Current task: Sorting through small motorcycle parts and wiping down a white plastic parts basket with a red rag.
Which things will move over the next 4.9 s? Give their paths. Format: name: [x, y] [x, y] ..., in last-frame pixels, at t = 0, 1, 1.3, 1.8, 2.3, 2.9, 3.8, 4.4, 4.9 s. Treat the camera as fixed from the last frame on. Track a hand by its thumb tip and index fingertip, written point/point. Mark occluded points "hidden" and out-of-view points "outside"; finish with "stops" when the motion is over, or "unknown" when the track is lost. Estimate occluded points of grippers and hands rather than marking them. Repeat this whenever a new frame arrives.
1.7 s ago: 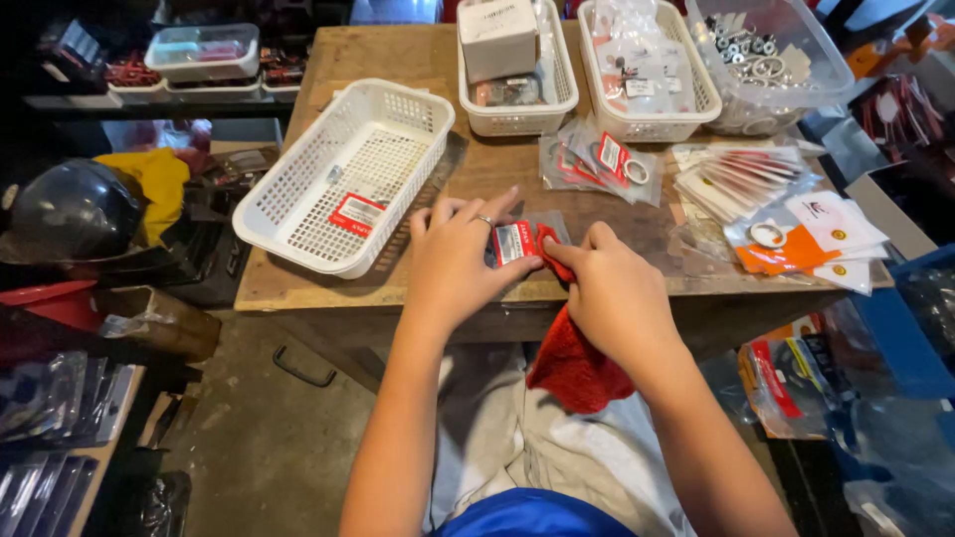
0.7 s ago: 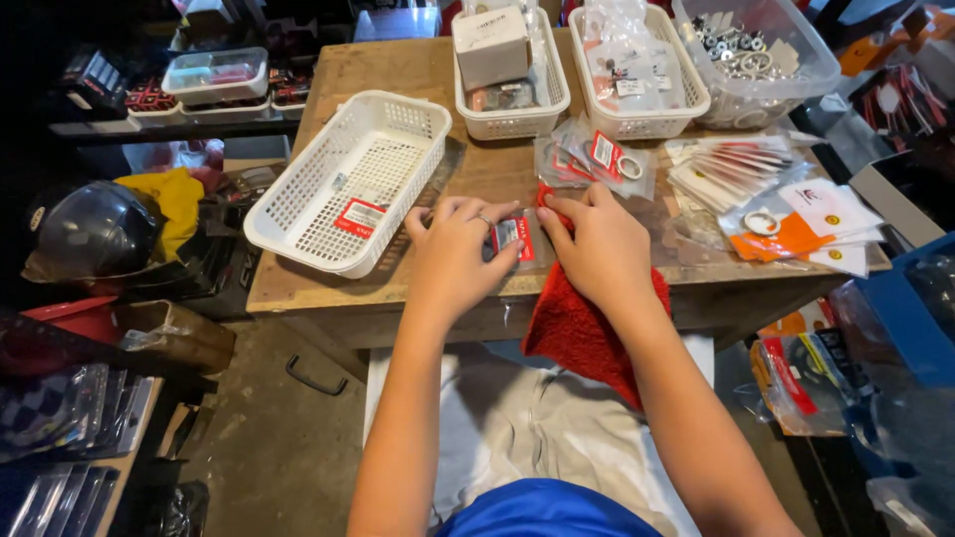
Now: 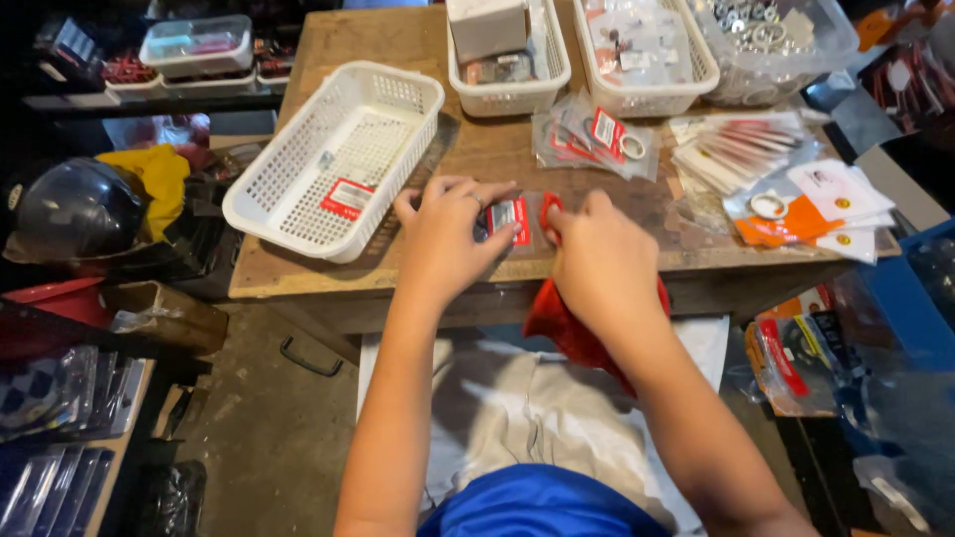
red rag: [567, 322] [565, 309] [570, 348] [563, 347] [557, 320] [548, 321] [561, 338] [560, 343] [562, 353]
left hand: [513, 233]/[516, 188] [514, 234]/[515, 188] [517, 236]/[510, 185] [515, 233]/[508, 182] [529, 248]/[516, 176] [532, 256]/[512, 172] [535, 262]/[498, 156] [534, 266]/[506, 166] [536, 269]/[510, 170]
right hand: [555, 236]/[549, 227] [542, 235]/[528, 216] [551, 245]/[529, 230] [553, 254]/[533, 235] [555, 232]/[527, 225] [539, 257]/[519, 231] [538, 245]/[521, 230] [548, 259]/[520, 248] [549, 254]/[531, 241]

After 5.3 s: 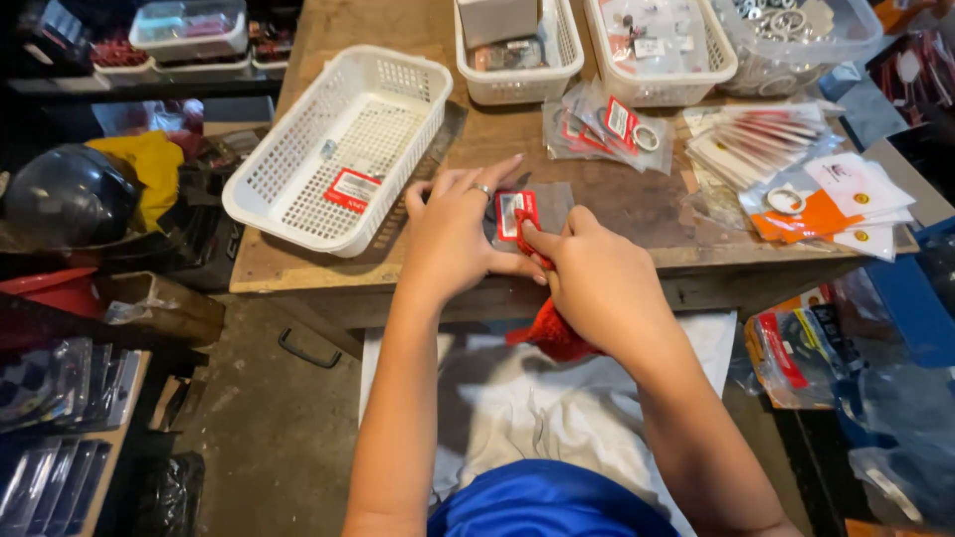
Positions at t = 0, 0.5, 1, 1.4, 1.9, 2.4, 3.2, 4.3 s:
red rag: [557, 333] [562, 352] [564, 361] [572, 364] [581, 363] [578, 324] [564, 338] [559, 313]
left hand: [542, 276]/[521, 156] [545, 281]/[525, 165] [545, 287]/[530, 167] [548, 285]/[531, 169] [546, 262]/[530, 175] [545, 248]/[530, 184] [531, 237]/[534, 173] [522, 224]/[511, 155]
right hand: [554, 270]/[528, 241] [554, 274]/[525, 248] [558, 280]/[527, 266] [567, 286]/[541, 266] [582, 279]/[563, 264] [581, 235]/[559, 217] [560, 233]/[545, 222] [562, 211]/[550, 188]

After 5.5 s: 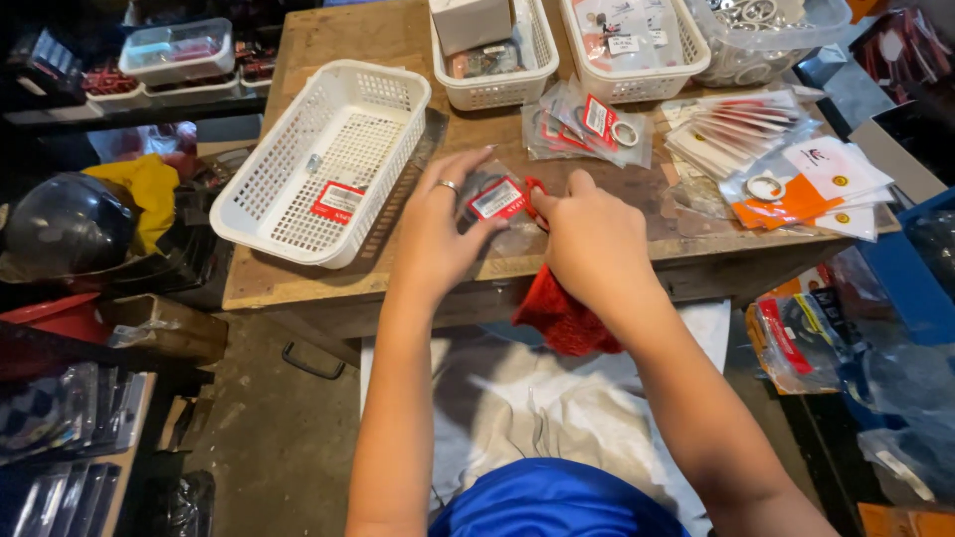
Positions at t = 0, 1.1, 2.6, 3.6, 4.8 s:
red rag: [563, 316] [562, 318] [572, 302] [593, 316] [584, 311]
left hand: [508, 227]/[492, 146] [497, 217]/[484, 144] [500, 233]/[512, 166] [507, 236]/[510, 186] [496, 234]/[502, 154]
right hand: [550, 219]/[538, 202] [550, 226]/[537, 204] [558, 199]/[543, 178] [584, 225]/[565, 212] [572, 196]/[536, 186]

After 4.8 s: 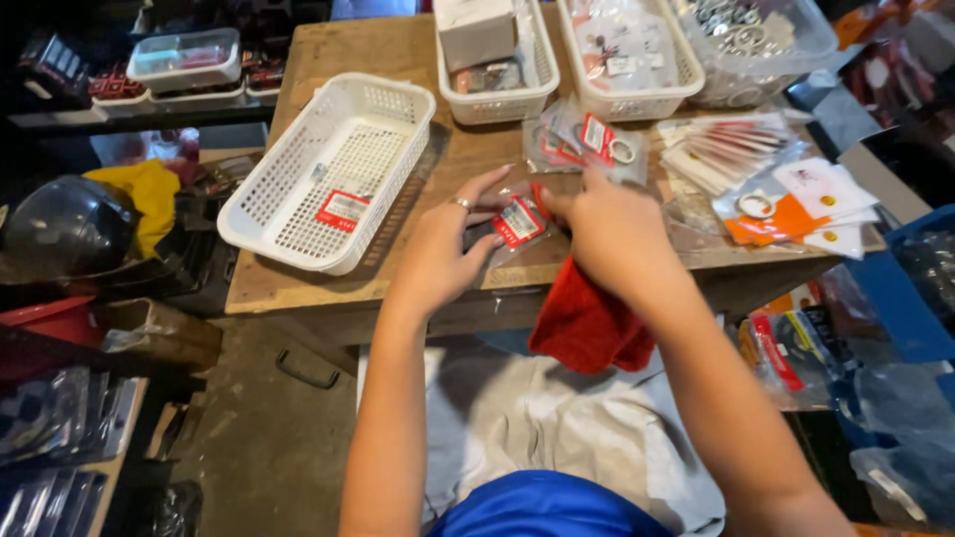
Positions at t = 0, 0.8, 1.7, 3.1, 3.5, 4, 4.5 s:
red rag: [586, 324] [565, 324] [581, 345] [566, 329] [568, 323] [566, 323] [575, 323]
right hand: [577, 212]/[542, 201] [545, 226]/[521, 212] [579, 254]/[545, 234] [555, 232]/[544, 224] [553, 223]/[551, 218] [545, 224]/[544, 212] [560, 223]/[557, 219]

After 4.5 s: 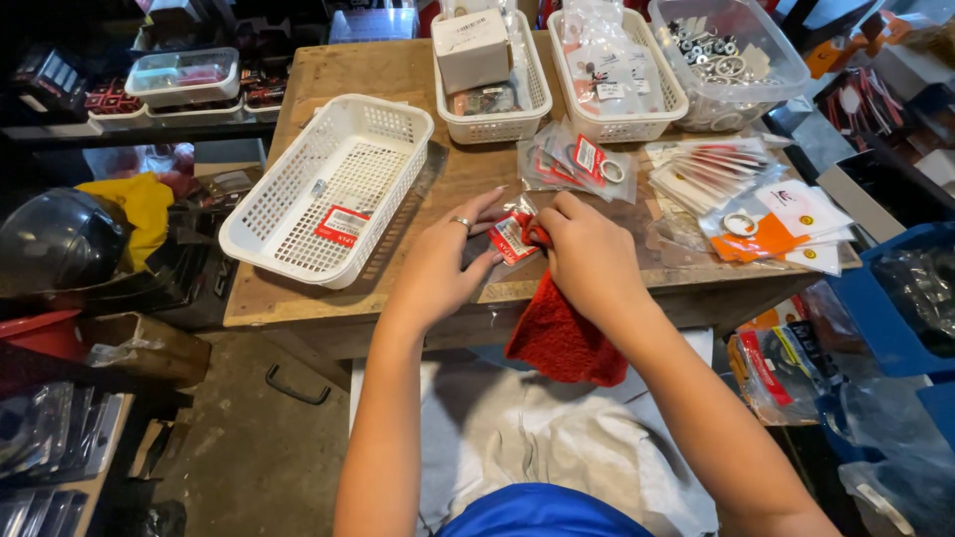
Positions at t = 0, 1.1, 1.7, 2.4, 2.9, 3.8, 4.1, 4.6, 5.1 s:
red rag: [563, 336] [562, 338] [572, 337] [575, 322] [570, 323] [576, 337] [575, 335] [571, 334] [595, 334]
left hand: [497, 263]/[503, 192] [498, 265]/[503, 193] [499, 263]/[504, 191] [497, 264]/[500, 193] [493, 266]/[499, 197] [494, 266]/[501, 198] [495, 266]/[501, 202] [495, 265]/[501, 211] [496, 267]/[504, 214]
right hand: [548, 238]/[545, 234] [558, 241]/[541, 223] [543, 237]/[530, 225] [554, 242]/[529, 220] [548, 225]/[523, 194] [539, 246]/[530, 229] [539, 246]/[530, 229] [538, 250]/[528, 230] [588, 246]/[555, 231]

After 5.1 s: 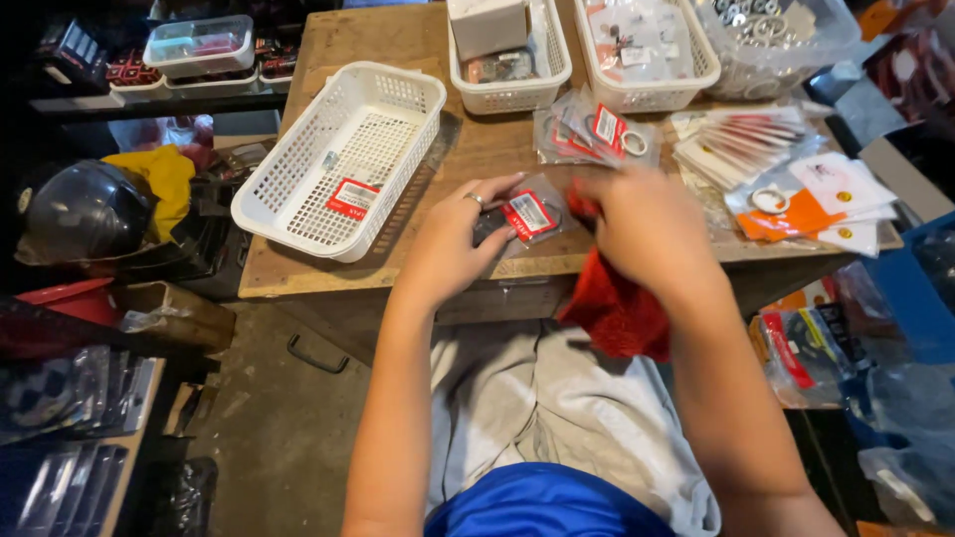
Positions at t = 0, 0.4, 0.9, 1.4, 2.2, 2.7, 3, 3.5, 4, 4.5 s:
red rag: [613, 309] [584, 305] [595, 310] [624, 298] [572, 326] [581, 311] [613, 307] [630, 279] [635, 257] [635, 252]
clear parts packet with red label: [530, 215] [529, 218] [528, 219] [547, 243] [493, 222] [508, 219] [560, 155] [610, 89] [611, 91] [614, 116]
left hand: [512, 238]/[521, 181] [515, 238]/[522, 187] [513, 243]/[523, 180] [532, 269]/[546, 220] [471, 193]/[458, 146] [457, 174]/[430, 128] [538, 177]/[533, 155] [595, 81]/[584, 60] [589, 86]/[572, 78] [601, 92]/[601, 88]
right hand: [610, 216]/[575, 200] [569, 229]/[540, 200] [581, 219]/[549, 201] [608, 239]/[599, 216] [496, 288]/[505, 205] [530, 238]/[535, 235] [582, 202]/[578, 180] [637, 153]/[649, 148] [694, 130]/[691, 125] [702, 117]/[704, 105]

